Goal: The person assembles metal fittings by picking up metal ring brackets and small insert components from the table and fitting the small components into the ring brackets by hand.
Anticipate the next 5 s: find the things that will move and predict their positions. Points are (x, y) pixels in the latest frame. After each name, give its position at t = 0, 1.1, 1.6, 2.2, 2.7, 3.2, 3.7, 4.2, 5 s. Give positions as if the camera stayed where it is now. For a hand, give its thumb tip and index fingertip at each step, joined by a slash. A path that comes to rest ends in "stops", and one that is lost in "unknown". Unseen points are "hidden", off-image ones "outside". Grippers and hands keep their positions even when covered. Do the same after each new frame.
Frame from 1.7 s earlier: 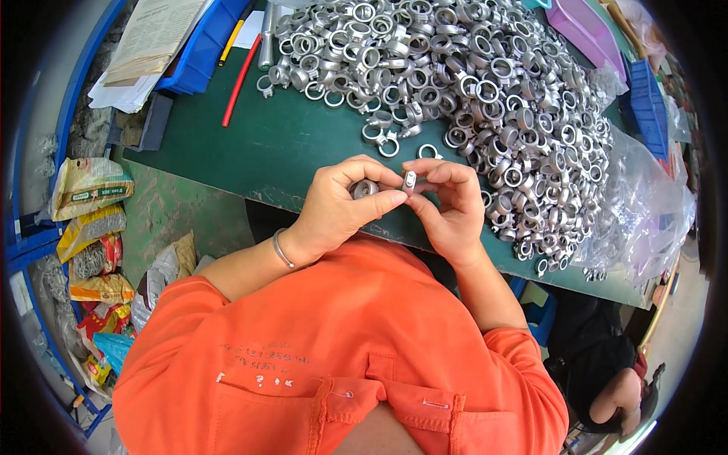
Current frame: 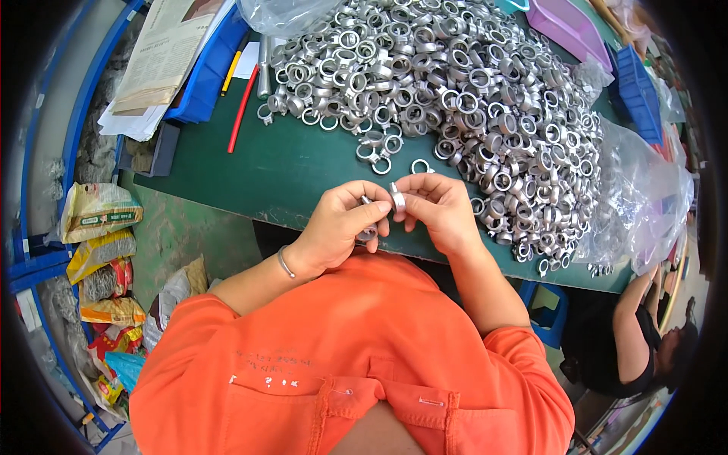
silver metal ring bracket: (366, 232) (359, 276) hidden hidden hidden hidden hidden hidden hidden
silver metal ring bracket: (398, 202) (376, 265) hidden hidden hidden hidden hidden hidden hidden
silver metal ring bracket: (421, 169) (421, 169) (419, 222) (439, 247) (434, 248) (368, 238) (376, 227) (378, 221) (373, 248)
silver metal ring bracket: (477, 206) (477, 206) (477, 206) (477, 206) (477, 206) (477, 206) (415, 182) (427, 218) hidden
left hand: (383, 200)/(389, 201) (369, 244)/(386, 255) (409, 181)/(421, 183) (395, 243)/(394, 241) (399, 235)/(399, 233) (358, 215)/(389, 222) (360, 219)/(386, 202) (364, 220)/(383, 218) (378, 221)/(388, 226)
right hand: (401, 198)/(394, 187) (424, 204)/(422, 194) (421, 232)/(434, 213) (443, 240)/(435, 231) (436, 241)/(435, 232) (385, 251)/(392, 248) (414, 194)/(416, 175) (429, 221)/(426, 204) (405, 205)/(401, 199)

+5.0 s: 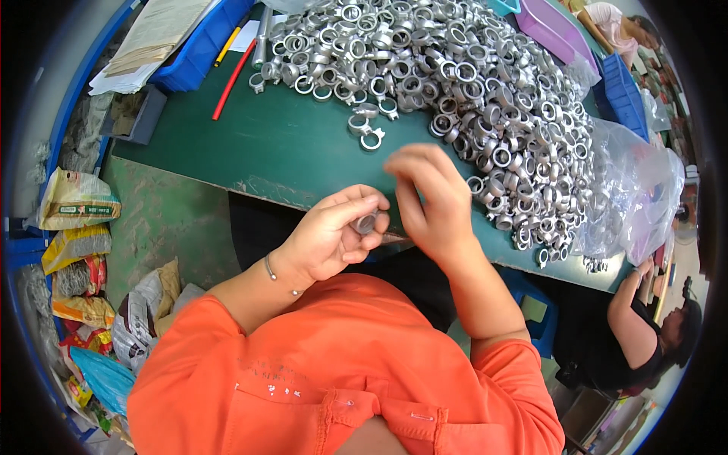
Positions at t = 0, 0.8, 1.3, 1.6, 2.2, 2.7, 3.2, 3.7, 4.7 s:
silver metal ring bracket: (364, 224) (344, 210) (331, 204) (336, 211) (345, 223) (342, 212) hidden hidden hidden
silver metal ring bracket: (371, 140) (388, 203) (367, 209) hidden hidden hidden hidden hidden hidden
silver metal ring bracket: (358, 122) (358, 122) (358, 122) (374, 153) (388, 202) (387, 204) hidden hidden hidden
silver metal ring bracket: (367, 110) (367, 110) (367, 110) (367, 110) (367, 110) (367, 110) (377, 122) (415, 203) (415, 234)
left hand: (370, 196)/(381, 202) (379, 212)/(375, 204) (356, 200)/(367, 190) (355, 191)/(363, 195) (383, 223)/(381, 215) (372, 211)/(379, 197) (385, 226)/(387, 229) (382, 231)/(385, 220) (397, 235)/(405, 226)
right hand: (400, 178)/(397, 168) (392, 214)/(404, 199) (395, 195)/(387, 187) (377, 164)/(382, 153) (409, 201)/(394, 183) (390, 216)/(398, 195) (396, 135)/(380, 120) (415, 218)/(435, 203) (413, 243)/(420, 220)

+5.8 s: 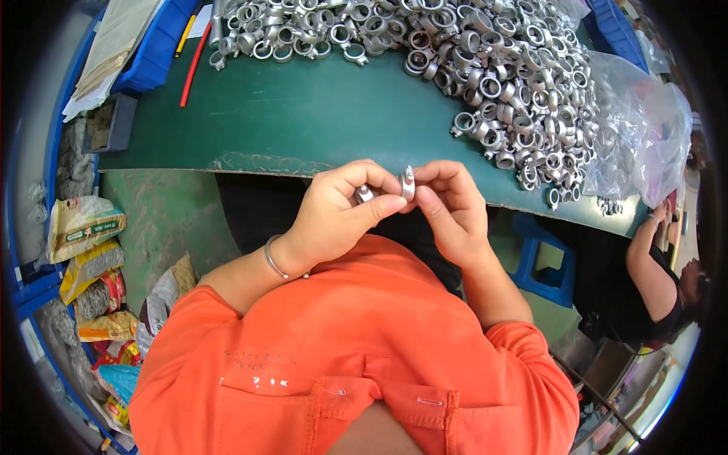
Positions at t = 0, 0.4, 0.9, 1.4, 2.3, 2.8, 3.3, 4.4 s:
silver metal ring bracket: (364, 195) (362, 202) (353, 182) (340, 143) (355, 165) (350, 176) hidden (343, 205)
silver metal ring bracket: (464, 122) (464, 122) (464, 122) (464, 122) (411, 151) (402, 173) (406, 189) (385, 191)
left hand: (397, 201)/(398, 195) (392, 206)/(396, 199) (387, 184)/(385, 173) (371, 134)/(367, 132) (396, 174)/(396, 157) (389, 186)/(382, 176) (395, 200)/(393, 195) (363, 168)/(389, 160)
right hand: (416, 197)/(418, 173) (410, 208)/(435, 178) (401, 193)/(404, 170) outside (415, 166)/(424, 154) (406, 190)/(410, 179) (417, 186)/(406, 162) (424, 168)/(434, 152)

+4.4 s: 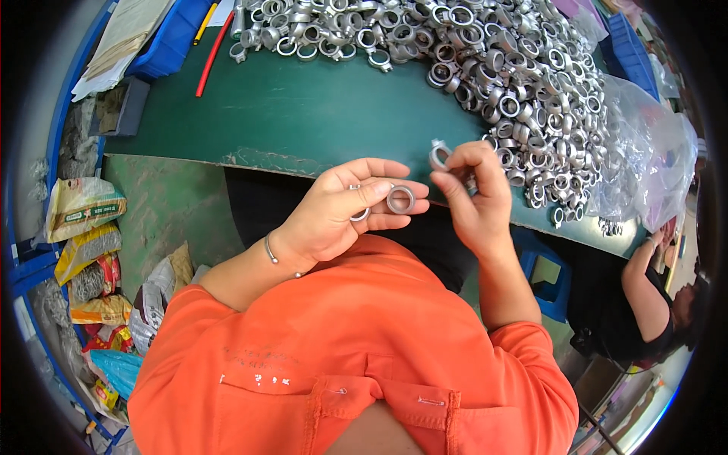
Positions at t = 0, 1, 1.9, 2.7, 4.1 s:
silver metal ring bracket: (440, 156) (410, 191) hidden hidden hidden
silver metal ring bracket: hidden (476, 174) (452, 186) (412, 197) (359, 193)
silver metal ring bracket: hidden (488, 144) (488, 144) (488, 144) (408, 184)
left hand: (381, 176)/(405, 169) (397, 202)/(401, 191) (374, 172)/(386, 175) (402, 211)/(402, 202) (398, 194)/(402, 191)
right hand: (438, 180)/(450, 165) (427, 177)/(410, 174) (444, 195)/(460, 179) (427, 205)/(417, 202) (421, 196)/(425, 178)

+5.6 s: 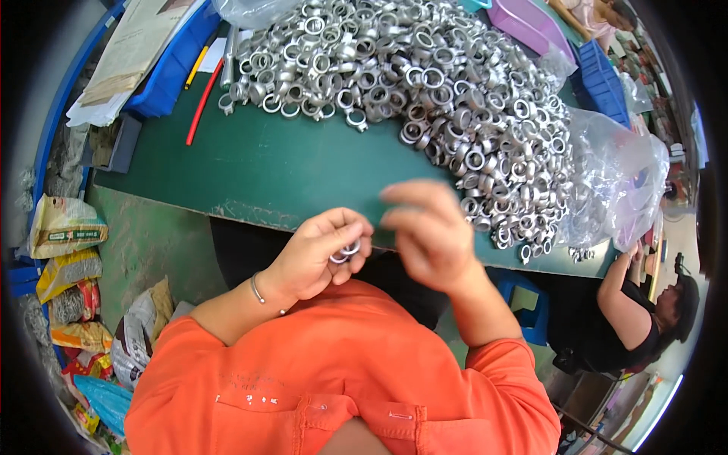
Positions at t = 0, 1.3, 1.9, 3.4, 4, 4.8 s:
silver metal ring bracket: (339, 255) (339, 240) hidden hidden hidden hidden
silver metal ring bracket: hidden hidden hidden (416, 162) (379, 175) (342, 187)
silver metal ring bracket: hidden hidden hidden (427, 225) (432, 221) (368, 179)
left hand: (350, 215)/(366, 228) (367, 233)/(368, 228) (353, 226)/(365, 233) (386, 189)/(377, 188) (381, 195)/(380, 140) (361, 185)/(364, 194)
right hand: (408, 220)/(396, 211) (386, 221)/(378, 211) (438, 109)/(444, 100) (416, 159)/(402, 155) (443, 232)/(442, 213) (378, 191)/(386, 182)

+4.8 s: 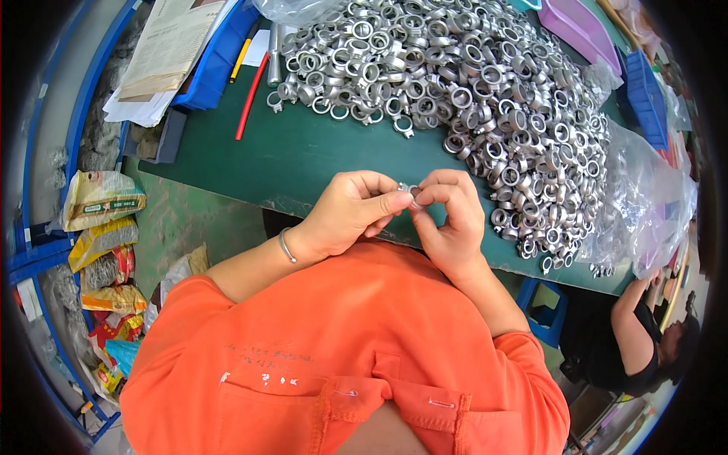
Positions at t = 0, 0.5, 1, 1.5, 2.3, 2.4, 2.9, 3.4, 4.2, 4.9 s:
silver metal ring bracket: (385, 195) (363, 200) (353, 201) (358, 189) (356, 204) (367, 208) (356, 183) (362, 198) hidden hidden
silver metal ring bracket: (408, 192) (402, 192) (369, 195) hidden hidden hidden hidden hidden hidden hidden
silver metal ring bracket: (403, 124) (403, 124) (403, 123) (398, 184) (374, 200) hidden hidden hidden hidden hidden
silver metal ring bracket: hidden hidden hidden hidden hidden hidden (392, 170) (401, 188) (315, 247) hidden
silver metal ring bracket: hidden hidden hidden hidden hidden hidden hidden hidden (415, 149) (428, 197)
left hand: (402, 196)/(404, 203) (392, 205)/(394, 192) (369, 170)/(384, 174) (389, 195)/(390, 194) (369, 170)/(390, 184) (369, 177)/(383, 188) (380, 180)/(383, 179) (391, 200)/(392, 187) (322, 224)/(335, 227) (391, 176)/(401, 175)
right hand: (417, 200)/(424, 196) (411, 186)/(401, 177) (408, 146)/(409, 134) (402, 197)/(403, 182) (383, 220)/(385, 199) (408, 167)/(405, 152) (395, 186)/(395, 180) (413, 177)/(405, 171) (417, 168)/(420, 160) (431, 205)/(430, 205)

